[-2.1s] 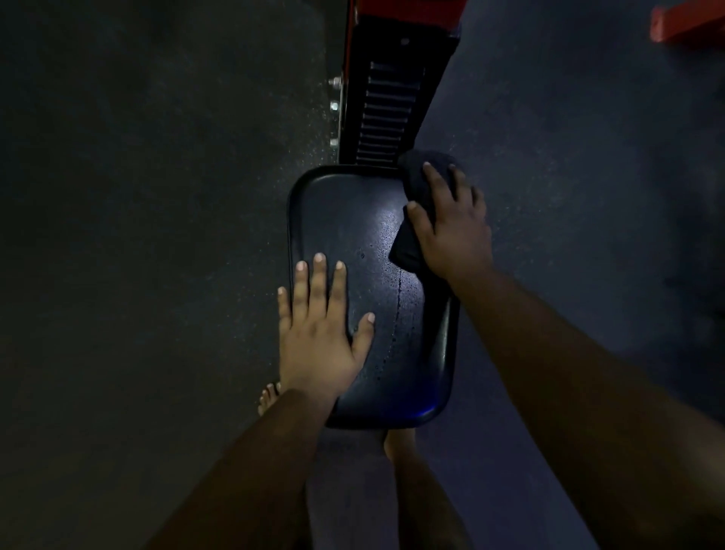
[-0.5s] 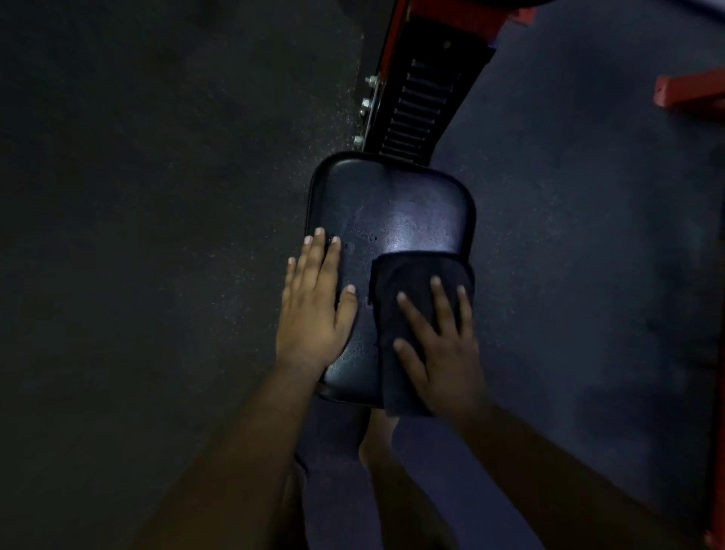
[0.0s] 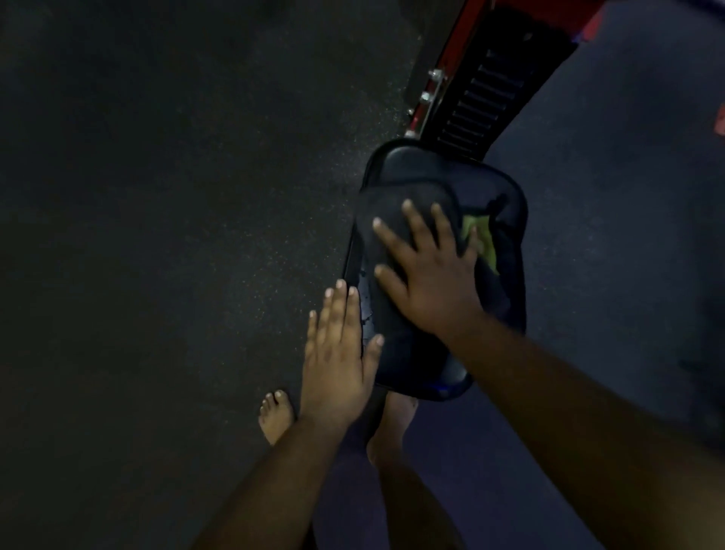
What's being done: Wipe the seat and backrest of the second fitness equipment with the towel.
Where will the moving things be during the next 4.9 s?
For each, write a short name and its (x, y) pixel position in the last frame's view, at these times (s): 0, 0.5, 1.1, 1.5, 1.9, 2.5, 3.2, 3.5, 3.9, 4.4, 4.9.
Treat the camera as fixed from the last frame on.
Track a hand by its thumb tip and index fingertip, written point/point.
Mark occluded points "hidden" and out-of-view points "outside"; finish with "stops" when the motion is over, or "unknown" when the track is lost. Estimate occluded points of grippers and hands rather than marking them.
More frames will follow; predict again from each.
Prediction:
dark grey and green towel: (419, 249) (408, 199) (465, 299) (470, 314) (460, 191) (462, 312) outside hidden hidden hidden hidden
left hand: (375, 332)/(348, 290) (377, 350)/(337, 299) (402, 305)/(368, 258) (400, 304)/(372, 258) (397, 306)/(370, 260) (395, 314)/(367, 266) outside/(364, 388) unknown
right hand: (381, 266)/(383, 219) (353, 217)/(355, 185) (449, 291)/(471, 255) (446, 315)/(483, 277) (418, 183)/(429, 143) (435, 323)/(449, 283) outside/(712, 445) unknown

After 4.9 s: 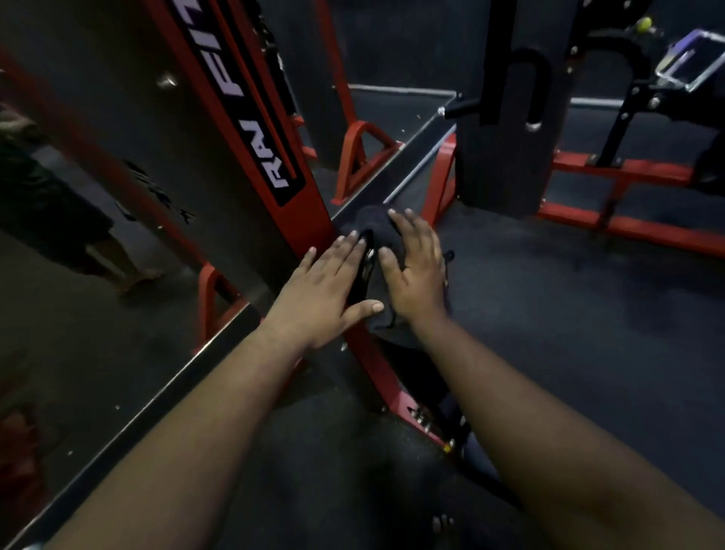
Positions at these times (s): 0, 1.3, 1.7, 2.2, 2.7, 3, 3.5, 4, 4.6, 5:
dark grey and green towel: (385, 263) (415, 317) (374, 259) (379, 256) (426, 298) (437, 322) (416, 391) (410, 447) outside outside
left hand: (381, 300)/(360, 236) (367, 280)/(378, 232) (333, 277)/(351, 238) (339, 273)/(355, 232) (383, 297)/(401, 257) (386, 296)/(402, 255) (371, 344)/(360, 277) (372, 479)/(330, 420) outside unknown
right hand: (383, 246)/(395, 211) (407, 313)/(434, 294) (358, 251)/(377, 224) (382, 233)/(397, 214) (420, 285)/(438, 266) (441, 302)/(457, 292) (419, 382)/(438, 364) (415, 438)/(404, 401) outside outside

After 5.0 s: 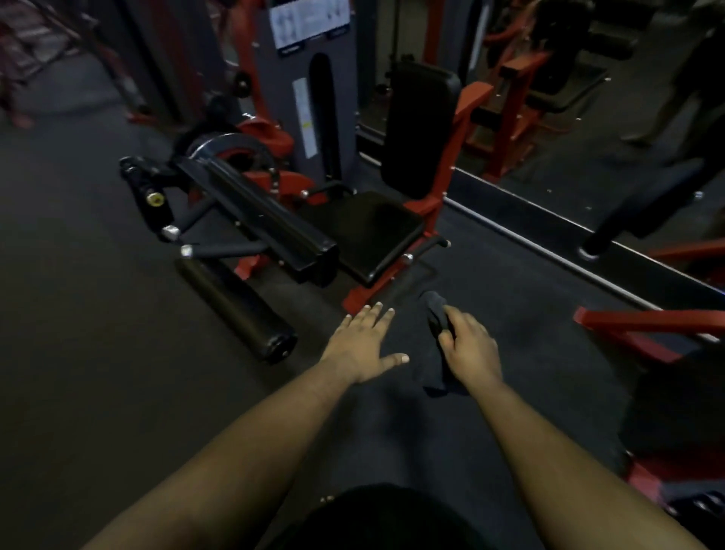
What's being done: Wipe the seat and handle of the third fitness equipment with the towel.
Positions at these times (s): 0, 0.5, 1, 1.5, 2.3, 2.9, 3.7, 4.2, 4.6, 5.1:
dark grey and green towel: (437, 340) (316, 323) (224, 324) (168, 307) (178, 241) (206, 271) (220, 277) (248, 321) (218, 279) (225, 297)
left hand: (408, 355)/(389, 305) (274, 348)/(248, 317) (194, 339)/(171, 313) (110, 309)/(110, 278) (151, 247)/(170, 229) (176, 270)/(204, 240) (184, 281)/(212, 252) (184, 282)/(213, 257) (180, 270)/(222, 259) (174, 281)/(205, 253)
right hand: (445, 334)/(445, 311) (312, 320)/(308, 300) (222, 316)/(221, 300) (160, 300)/(171, 284) (169, 246)/(185, 236) (203, 259)/(224, 259) (210, 263)/(233, 268) (254, 302)/(274, 308) (209, 270)/(230, 269) (223, 281)/(244, 286)

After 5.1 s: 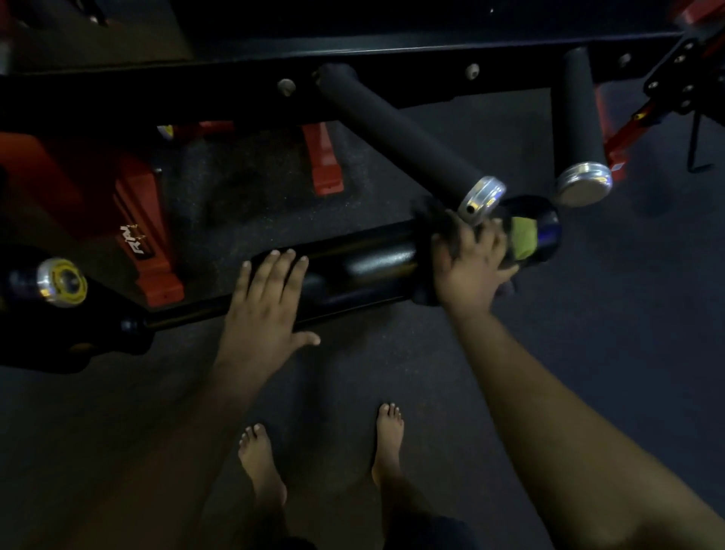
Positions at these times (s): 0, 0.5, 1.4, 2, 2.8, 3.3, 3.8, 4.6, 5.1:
dark grey and green towel: (459, 252) (497, 240) (513, 237) (449, 249) (364, 310) outside outside outside outside
left hand: (315, 347)/(296, 261) (314, 325)/(284, 246) (313, 345)/(282, 257) (309, 339)/(281, 256) (309, 373)/(282, 273) outside/(435, 455) outside outside outside
right hand: (422, 241)/(438, 219) (460, 228)/(481, 205) (477, 227)/(499, 205) (432, 246)/(452, 214) (363, 326)/(363, 295) outside/(563, 497) outside outside outside

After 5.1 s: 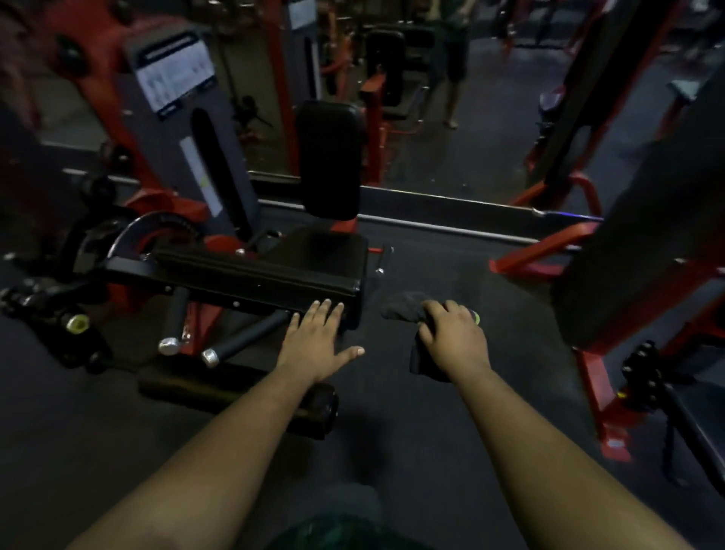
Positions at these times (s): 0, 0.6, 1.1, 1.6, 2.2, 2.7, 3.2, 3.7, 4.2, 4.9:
dark grey and green towel: (424, 329) (328, 282) (254, 269) (196, 257) (278, 272) (347, 264) (337, 225) (306, 237) (255, 262) (261, 254)
black thigh pad bar with handles: (244, 281) (244, 281) (244, 281) (244, 281) (244, 281) (240, 292) (222, 344) stops
left hand: (362, 347)/(337, 301) (306, 311)/(256, 293) (314, 309)/(248, 292) (316, 305)/(244, 291) (314, 305)/(256, 291) (334, 279)/(306, 266) (345, 240)/(314, 241) (316, 251)/(291, 260) (286, 273)/(265, 280) (287, 273)/(266, 274)
right hand: (424, 324)/(427, 310) (326, 289)/(318, 265) (253, 274)/(236, 252) (189, 258)/(173, 240) (284, 275)/(264, 260) (348, 259)/(330, 251) (344, 226)/(329, 220) (307, 235)/(294, 233) (255, 267)/(242, 265) (264, 258)/(255, 258)

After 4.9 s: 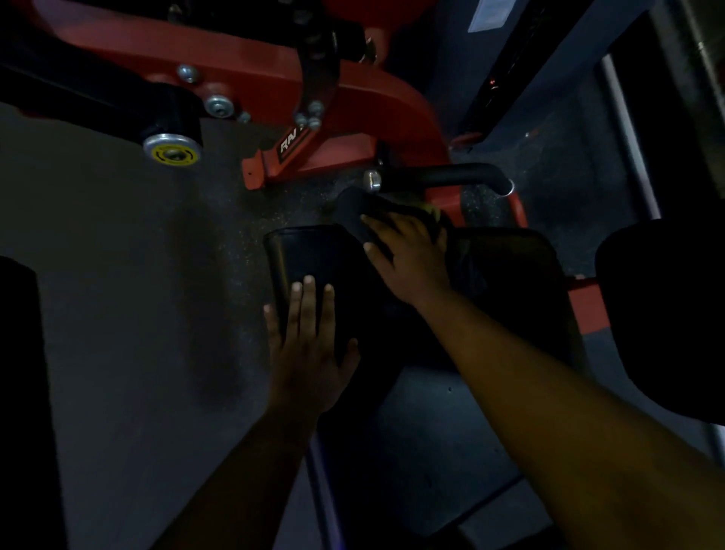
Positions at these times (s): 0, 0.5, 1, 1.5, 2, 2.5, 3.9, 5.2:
dark grey and green towel: (387, 227) (498, 251) (546, 291) (558, 346) (570, 384) (556, 408) (388, 430) (345, 457)
left hand: (353, 339)/(326, 289) (415, 331)/(407, 278) (419, 332)/(410, 277) (419, 332)/(411, 275) (420, 334)/(414, 277) (414, 334)/(406, 284) (374, 540)/(324, 506) outside/(293, 544)
right hand: (375, 246)/(373, 219) (457, 257)/(467, 227) (510, 302)/(541, 275) (522, 346)/(557, 324) (538, 386)/(580, 368) (529, 406)/(569, 385) (371, 447)/(357, 397) (363, 518)/(326, 477)

